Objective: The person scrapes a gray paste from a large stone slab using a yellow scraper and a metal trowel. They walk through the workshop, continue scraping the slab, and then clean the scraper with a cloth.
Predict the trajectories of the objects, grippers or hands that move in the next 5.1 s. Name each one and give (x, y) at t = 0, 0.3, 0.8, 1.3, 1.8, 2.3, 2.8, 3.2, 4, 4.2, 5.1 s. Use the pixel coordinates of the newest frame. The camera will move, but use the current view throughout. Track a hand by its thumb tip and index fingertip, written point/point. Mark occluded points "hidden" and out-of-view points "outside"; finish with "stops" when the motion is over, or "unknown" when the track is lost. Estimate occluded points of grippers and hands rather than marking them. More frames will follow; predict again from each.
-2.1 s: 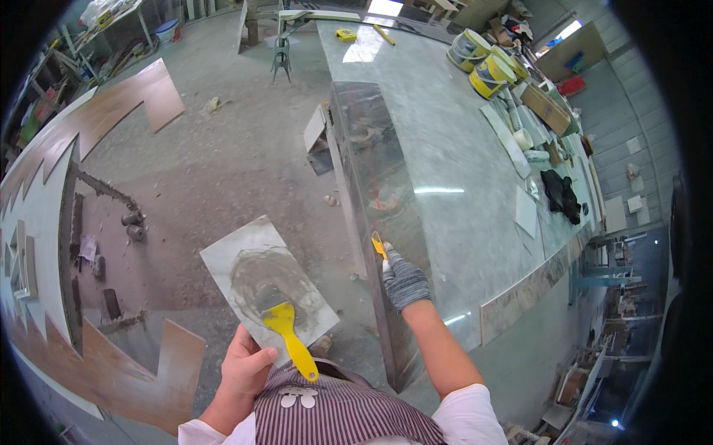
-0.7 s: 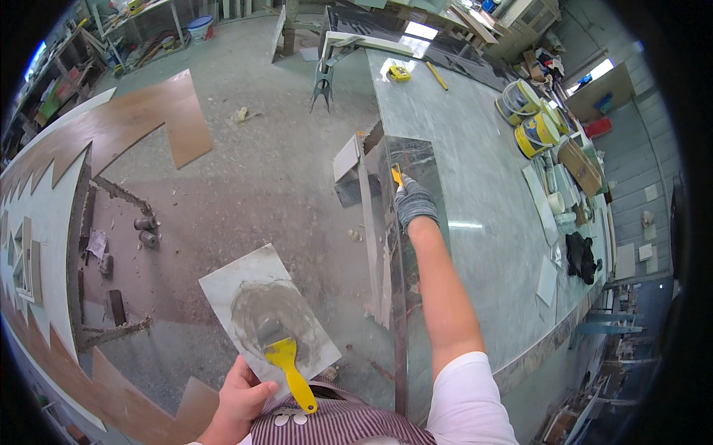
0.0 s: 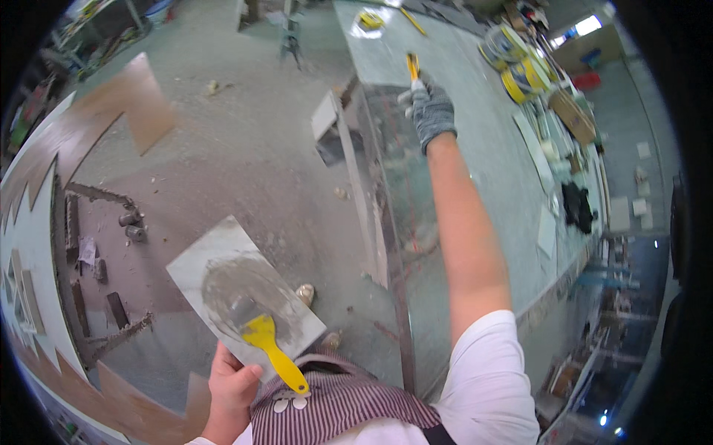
white tile with gray paste: (244, 298) (243, 303) (343, 409) outside outside (508, 425) (538, 402) (555, 394) (578, 366) (580, 364) (598, 338)
yellow-handled putty scraper: (267, 343) (262, 353) (333, 434) outside outside (491, 439) (527, 414) (546, 402) (575, 368) (577, 365) (595, 343)
yellow utility knife: (413, 70) (495, 195) (481, 411) outside outside outside (527, 428) (544, 417) (551, 403) (554, 401) (580, 371)
left hand: (258, 372)/(246, 325) (252, 381)/(236, 331) outside/(316, 419) outside outside (488, 441)/(497, 425) (527, 413)/(531, 403) (548, 401)/(550, 395) (577, 366)/(576, 364) (576, 366)/(578, 363) (594, 343)/(594, 342)
right hand: (414, 82)/(410, 76) (502, 199)/(491, 188) (483, 415)/(480, 406) outside outside outside (525, 434)/(526, 427) (543, 422)/(542, 417) (551, 404)/(551, 403) (553, 402)/(553, 400) (580, 369)/(579, 368)

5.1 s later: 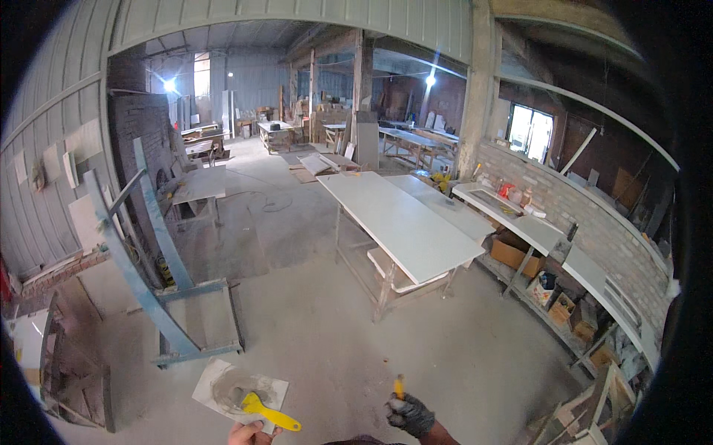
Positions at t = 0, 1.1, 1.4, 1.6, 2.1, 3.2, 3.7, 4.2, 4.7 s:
white tile with gray paste: (239, 395) (266, 197) (274, 180) (271, 173) (279, 158) (317, 148) (341, 146) (365, 148) (394, 150)
yellow-handled putty scraper: (263, 409) (282, 201) (287, 181) (283, 170) (295, 165) (321, 144) (341, 146) (365, 149) (392, 151)
yellow utility knife: (399, 390) (301, 208) (298, 182) (289, 171) (301, 162) (326, 144) (339, 148) (364, 150) (401, 152)
left hand: (261, 432)/(261, 425) (283, 205)/(281, 203) (287, 188)/(285, 186) (283, 179)/(282, 178) (284, 163)/(285, 164) (316, 151)/(317, 152) (337, 148)/(340, 149) (364, 150)/(365, 152) (390, 150)/(391, 152)
right hand: (393, 402)/(388, 401) (297, 215)/(297, 206) (294, 185)/(293, 181) (289, 171)/(287, 170) (299, 162)/(297, 166) (323, 143)/(322, 146) (339, 148)/(341, 147) (364, 149)/(366, 150) (399, 152)/(399, 152)

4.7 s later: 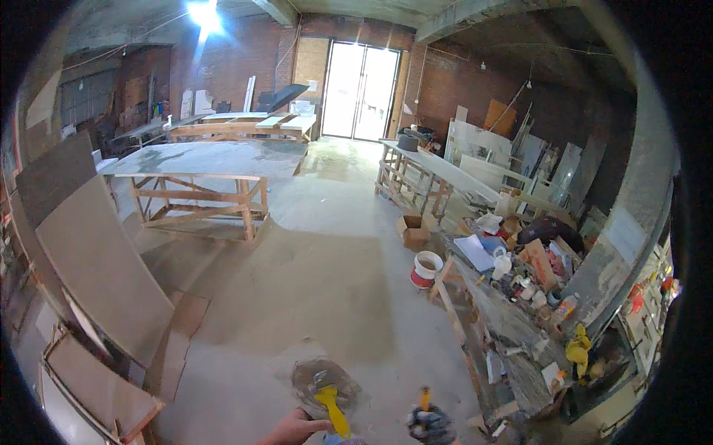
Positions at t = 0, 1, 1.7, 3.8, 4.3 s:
white tile with gray paste: (319, 386) (337, 192) (331, 159) (222, 135) (186, 136)
yellow-handled putty scraper: (330, 404) (344, 198) (338, 163) (227, 135) (190, 136)
yellow utility knife: (424, 402) (388, 229) (373, 176) (231, 136) (203, 138)
left hand: (330, 422)/(331, 414) (345, 201)/(344, 204) (340, 164)/(337, 166) (230, 133)/(225, 137) (193, 135)/(188, 138)
right hand: (421, 410)/(418, 409) (398, 227)/(392, 231) (373, 174)/(369, 177) (233, 135)/(232, 136) (204, 137)/(204, 138)

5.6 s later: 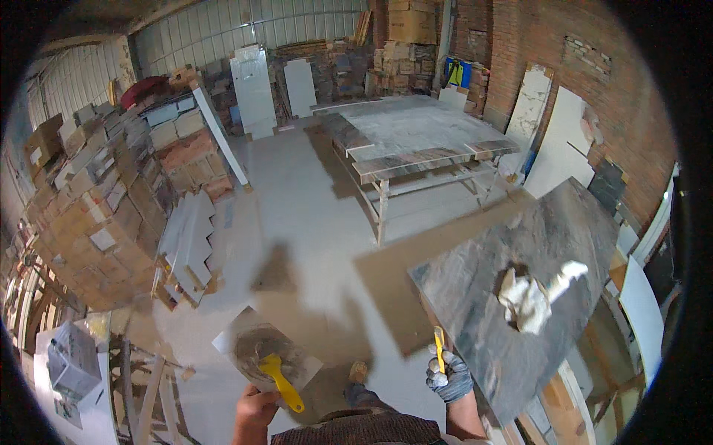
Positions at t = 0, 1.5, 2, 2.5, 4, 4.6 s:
white tile with gray paste: (265, 354) (439, 154) (465, 143) (480, 142) (473, 150) (472, 151)
yellow-handled putty scraper: (277, 377) (435, 159) (465, 148) (480, 144) (473, 151) (472, 151)
yellow utility knife: (440, 349) (487, 190) (502, 167) (513, 156) (517, 149) (516, 147)
left hand: (274, 395)/(276, 369) (432, 159)/(437, 160) (460, 148)/(462, 150) (482, 145)/(482, 148) (477, 152)/(475, 156) (475, 151)/(472, 155)
right hand: (449, 354)/(434, 349) (489, 194)/(488, 192) (504, 168)/(503, 169) (514, 159)/(514, 160) (514, 149)/(516, 150) (514, 148)/(516, 148)

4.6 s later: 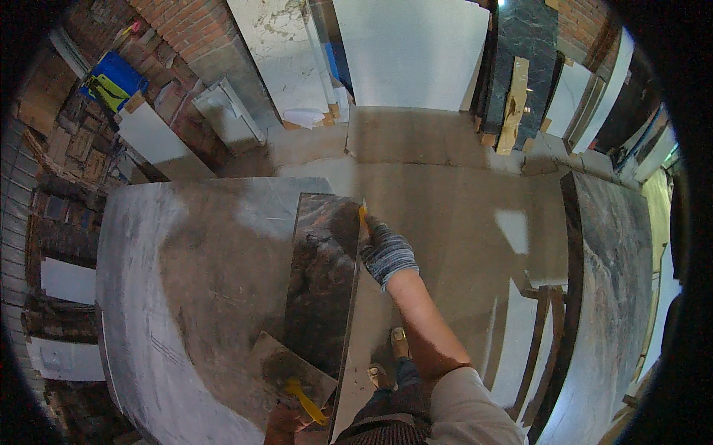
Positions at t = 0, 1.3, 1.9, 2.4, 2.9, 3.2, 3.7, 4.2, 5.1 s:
white tile with gray paste: (292, 374) (291, 372) (275, 368) (296, 359) (282, 367) (287, 396) (278, 391) (276, 396) (276, 397)
yellow-handled putty scraper: (301, 396) (300, 391) (317, 387) (306, 400) (315, 406) (372, 292) (362, 263) (361, 313) (344, 367)
yellow utility knife: (363, 215) (366, 293) (353, 397) (331, 425) (337, 411) (387, 305) (372, 276) (373, 325) (354, 384)
left hand: (306, 399)/(305, 383) (312, 396)/(313, 379) (320, 414)/(318, 395) (340, 410)/(332, 390) (321, 410)/(318, 398) (307, 423)/(301, 409) (315, 426)/(311, 411) (306, 427)/(302, 410) (287, 424)/(288, 400)
right hand: (361, 238)/(365, 213) (370, 324)/(371, 302) (345, 420)/(343, 391) (347, 435)/(326, 413) (345, 426)/(329, 402) (382, 320)/(386, 301) (365, 289)/(368, 271) (371, 338)/(373, 324) (346, 393)/(350, 379)

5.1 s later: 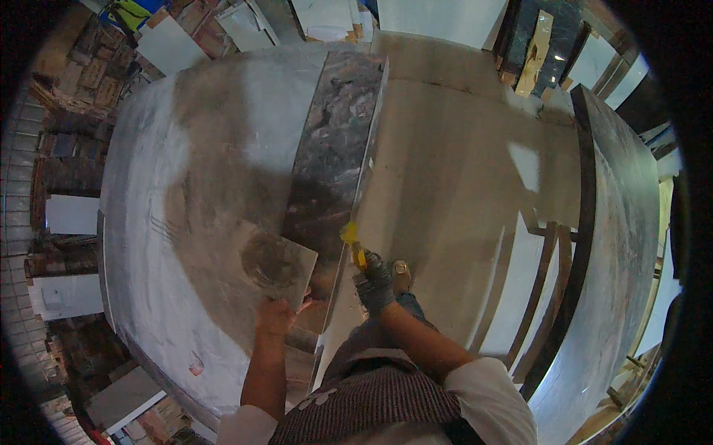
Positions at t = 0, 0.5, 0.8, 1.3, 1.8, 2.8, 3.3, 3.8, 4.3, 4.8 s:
white tile with gray paste: (274, 265) (278, 249) (278, 249) (278, 246) (278, 245) hidden hidden hidden hidden (275, 260)
yellow-handled putty scraper: (352, 238) (363, 278) (341, 269) (343, 305) (311, 268) hidden hidden hidden hidden (274, 284)
yellow utility knife: (361, 259) (373, 296) (352, 288) (351, 321) (335, 291) (413, 92) (378, 115) (371, 115) (369, 122) (360, 179)
left hand: (282, 300)/(286, 272) (288, 287)/(294, 258) (288, 282)/(293, 256) (292, 280)/(298, 255) (302, 288)/(307, 272) unknown
right hand: (352, 270)/(358, 253) (363, 305)/(367, 290) (343, 300)/(349, 285) (346, 322)/(349, 315) (321, 306)/(327, 278) (410, 111)/(411, 98) (370, 125)/(371, 118) (365, 141)/(373, 127) (362, 143)/(370, 125) (354, 206)/(363, 185)

